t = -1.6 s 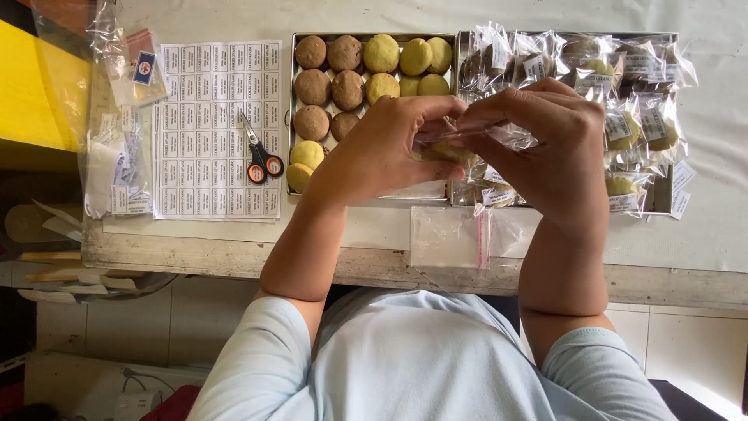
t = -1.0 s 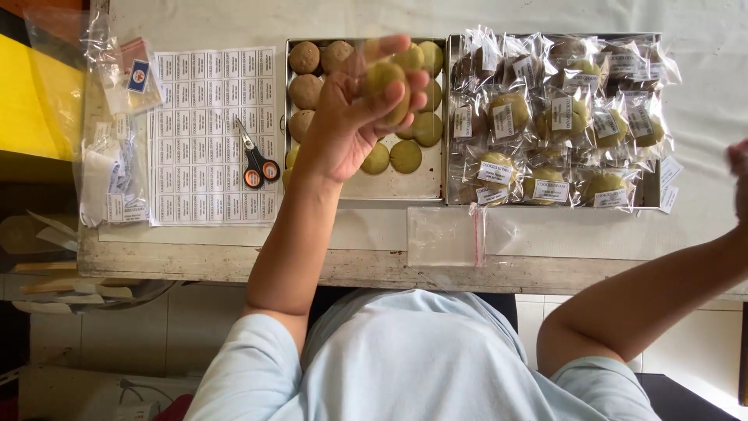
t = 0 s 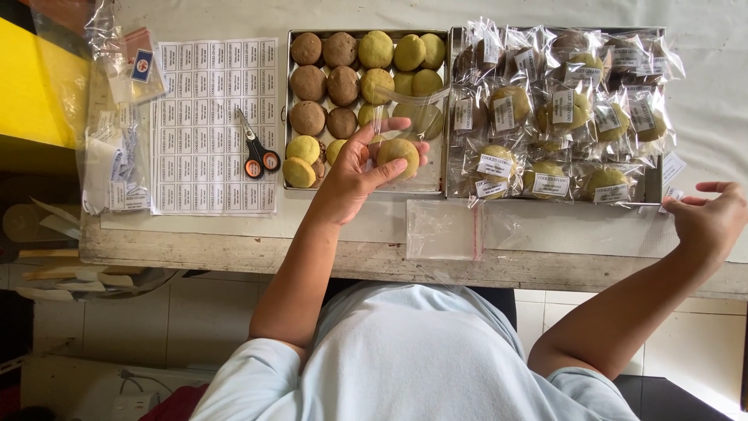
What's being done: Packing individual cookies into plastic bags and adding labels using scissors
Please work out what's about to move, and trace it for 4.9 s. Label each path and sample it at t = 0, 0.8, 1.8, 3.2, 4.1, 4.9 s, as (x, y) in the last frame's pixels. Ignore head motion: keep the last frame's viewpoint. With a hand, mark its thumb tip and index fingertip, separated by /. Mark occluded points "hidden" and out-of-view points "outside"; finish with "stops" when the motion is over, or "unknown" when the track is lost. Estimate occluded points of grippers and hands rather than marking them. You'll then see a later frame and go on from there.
green cookie in clear plastic bag: (397, 156) (398, 159) (459, 122) (458, 133) (457, 127) (462, 127)
small white printed label: (671, 198) (694, 196) (512, 64) (475, 116) (466, 106) (464, 116)
left hand: (406, 162)/(408, 127) (405, 164)/(407, 128) (471, 146)/(481, 86) (463, 146)/(485, 72) (465, 135)/(480, 55) (467, 133)/(476, 45)
right hand: (665, 202)/(698, 190) (694, 197)/(710, 186) (526, 92)/(543, 71) (521, 110)/(501, 87) (547, 100)/(483, 94) (546, 97)/(476, 104)

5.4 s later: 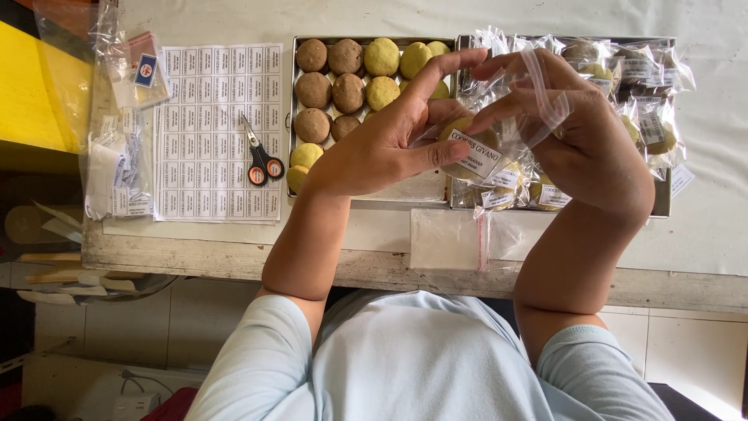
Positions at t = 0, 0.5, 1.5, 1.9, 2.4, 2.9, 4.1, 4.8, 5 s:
green cookie in clear plastic bag: (470, 144) (471, 140) (476, 144) (478, 114) (482, 78) (489, 93) (491, 97) (475, 105) (471, 104)
small white printed label: (473, 153) (469, 153) (473, 159) (475, 131) (473, 103) (488, 114) (491, 114) (474, 122) (472, 122)
left hand: (469, 150)/(484, 59) (464, 113)/(459, 101) (462, 107)/(453, 118) (445, 81)/(435, 88) (439, 78)/(430, 79) (445, 83)/(437, 77) (450, 95)/(448, 70) (444, 99)/(434, 105) (440, 88)/(436, 90)
right hand: (529, 108)/(473, 127) (530, 111)/(478, 129) (550, 130)/(483, 146) (515, 103)/(542, 65) (536, 55)/(619, 35) (538, 60)/(615, 46) (528, 69)/(556, 55) (515, 78)/(527, 75) (512, 72)/(524, 86)

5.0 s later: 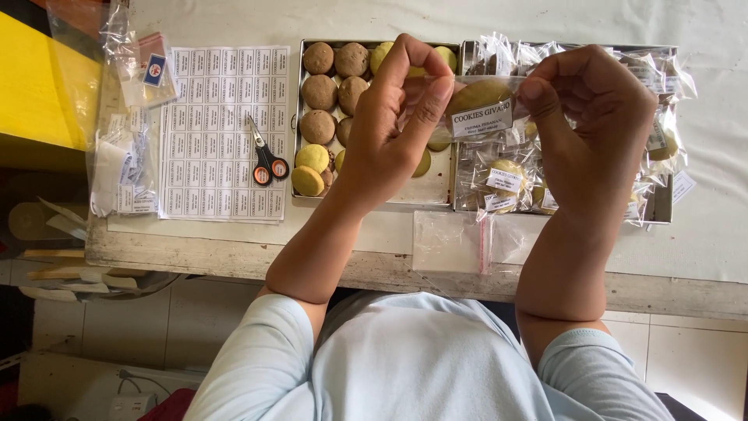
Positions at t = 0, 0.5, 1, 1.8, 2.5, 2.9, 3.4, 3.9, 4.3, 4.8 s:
green cookie in clear plastic bag: (480, 102) (480, 93) (482, 108) (560, 180) stops
small white printed label: (482, 119) (482, 107) (479, 119) (558, 181) (569, 182) stops
small white printed label: (683, 186) (683, 186) (683, 186) (683, 186) (683, 186) (683, 186) (688, 176) (672, 169) (355, 185) (279, 186)
left hand: (449, 88)/(444, 91) (485, 126)/(445, 29) (491, 142)/(456, 19) (499, 201)/(509, 158) (502, 206)/(507, 165) (472, 174)/(501, 156) (461, 204)/(471, 166) (437, 230)/(442, 198) (345, 179)/(345, 177) (271, 181)/(266, 180)
right hand: (518, 75)/(530, 88) (520, 62)/(522, 63) (482, 132)/(488, 92) (563, 179)/(564, 163) (568, 182)/(569, 166) (544, 201)/(554, 171) (672, 183)/(697, 177) (686, 173)/(713, 161) (434, 220)/(443, 188) (453, 227)/(461, 196)

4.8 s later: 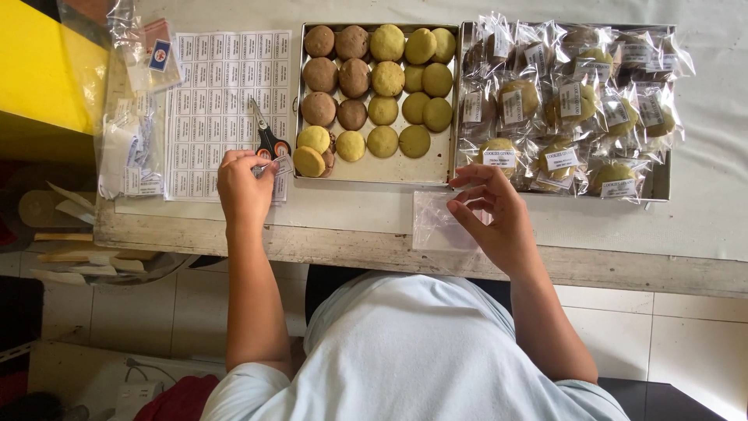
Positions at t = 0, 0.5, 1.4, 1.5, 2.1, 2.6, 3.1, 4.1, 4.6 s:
small white printed label: (280, 167) (281, 161) (422, 207) (430, 210) (430, 190) (437, 184) stops
black and orange scissors: (265, 134) (264, 133) (414, 165) (423, 171) (501, 191) (463, 233) (464, 229) stops
left hand: (273, 166)/(268, 165) (274, 160)/(270, 157) (417, 208)/(417, 201) (423, 211)/(424, 202) (433, 193)/(426, 192) (442, 189)/(433, 170) (440, 192)/(430, 172) (443, 191)/(433, 172) (446, 194)/(438, 175)
right hand: (450, 205)/(458, 174) (469, 200)/(476, 173) (417, 199)/(410, 177) (433, 195)/(420, 174) (472, 233)/(480, 188) (449, 282)/(441, 243) (449, 271)/(440, 237) (447, 268)/(443, 237) (449, 268)/(446, 242)

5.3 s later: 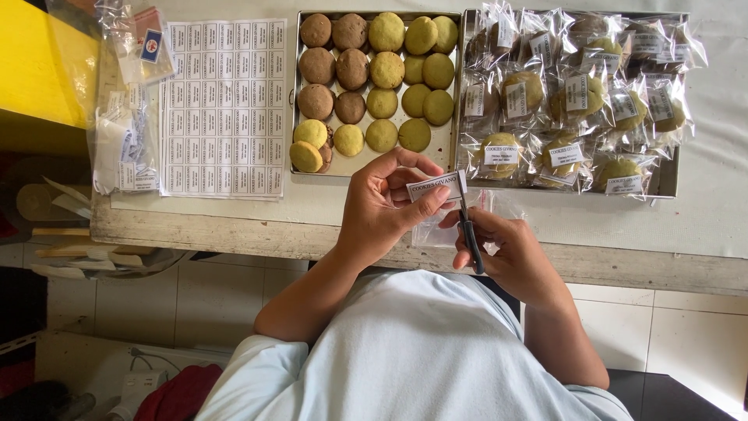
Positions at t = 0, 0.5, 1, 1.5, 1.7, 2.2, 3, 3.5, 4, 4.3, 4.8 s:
small white printed label: (437, 188) (437, 208) (429, 222) (436, 208) (444, 193) (428, 173) (432, 181) (433, 183) (435, 183) stops
black and orange scissors: (467, 225) (464, 240) (461, 248) (507, 210) (516, 210) (454, 221) (452, 226) (454, 227) (458, 228) stops
left hand: (446, 194)/(438, 171) (447, 215)/(442, 197) (438, 224)/(435, 209) (441, 220)/(441, 176) (451, 202)/(438, 164) (429, 178)/(401, 148) (431, 184)/(408, 156) (433, 187)/(409, 158) (435, 186)/(411, 157) (435, 186)/(412, 157) (439, 189)/(417, 159)
right hand: (446, 261)/(444, 230) (451, 273)/(448, 254) (453, 275)/(450, 267) (448, 220)/(473, 208) (458, 203)/(487, 205) (433, 266)/(431, 219) (435, 269)/(428, 233) (434, 269)/(429, 232) (435, 264)/(434, 231) (434, 261)/(436, 231) (436, 260)/(440, 234)

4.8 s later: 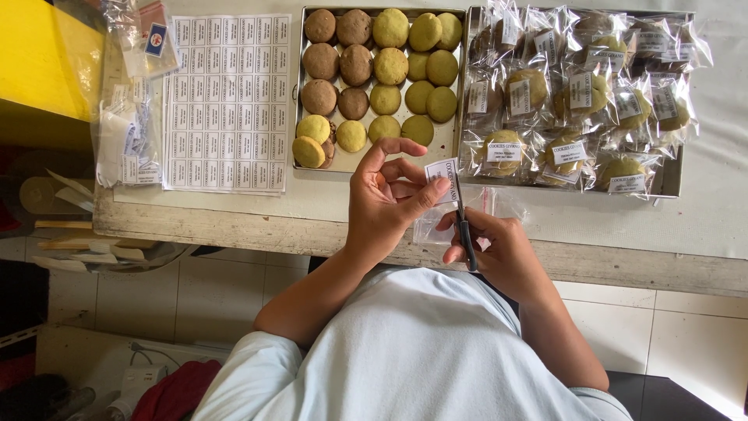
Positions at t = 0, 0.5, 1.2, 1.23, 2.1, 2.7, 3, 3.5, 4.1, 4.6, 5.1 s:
small white printed label: (442, 181) (444, 185) (448, 190) (447, 190) (450, 197) (434, 213) (441, 215) (437, 196) (433, 182) stops
black and orange scissors: (463, 222) (464, 221) (465, 220) (465, 220) (466, 224) (463, 236) (503, 215) (505, 205) (456, 224) stops
left hand: (442, 184)/(421, 154) (445, 189)/(424, 157) (447, 196)/(428, 163) (447, 196)/(428, 163) (449, 204)/(432, 175) (437, 216)/(427, 198) (438, 222)/(440, 204) (448, 200)/(431, 163) (440, 186)/(414, 156) stops
right hand: (438, 256)/(442, 230) (438, 255)/(445, 233) (438, 250)/(446, 230) (439, 250)/(446, 230) (440, 254)/(449, 238) (443, 268)/(447, 258) (452, 225)/(470, 210) (453, 205)/(467, 205) (436, 261)/(436, 237) stops

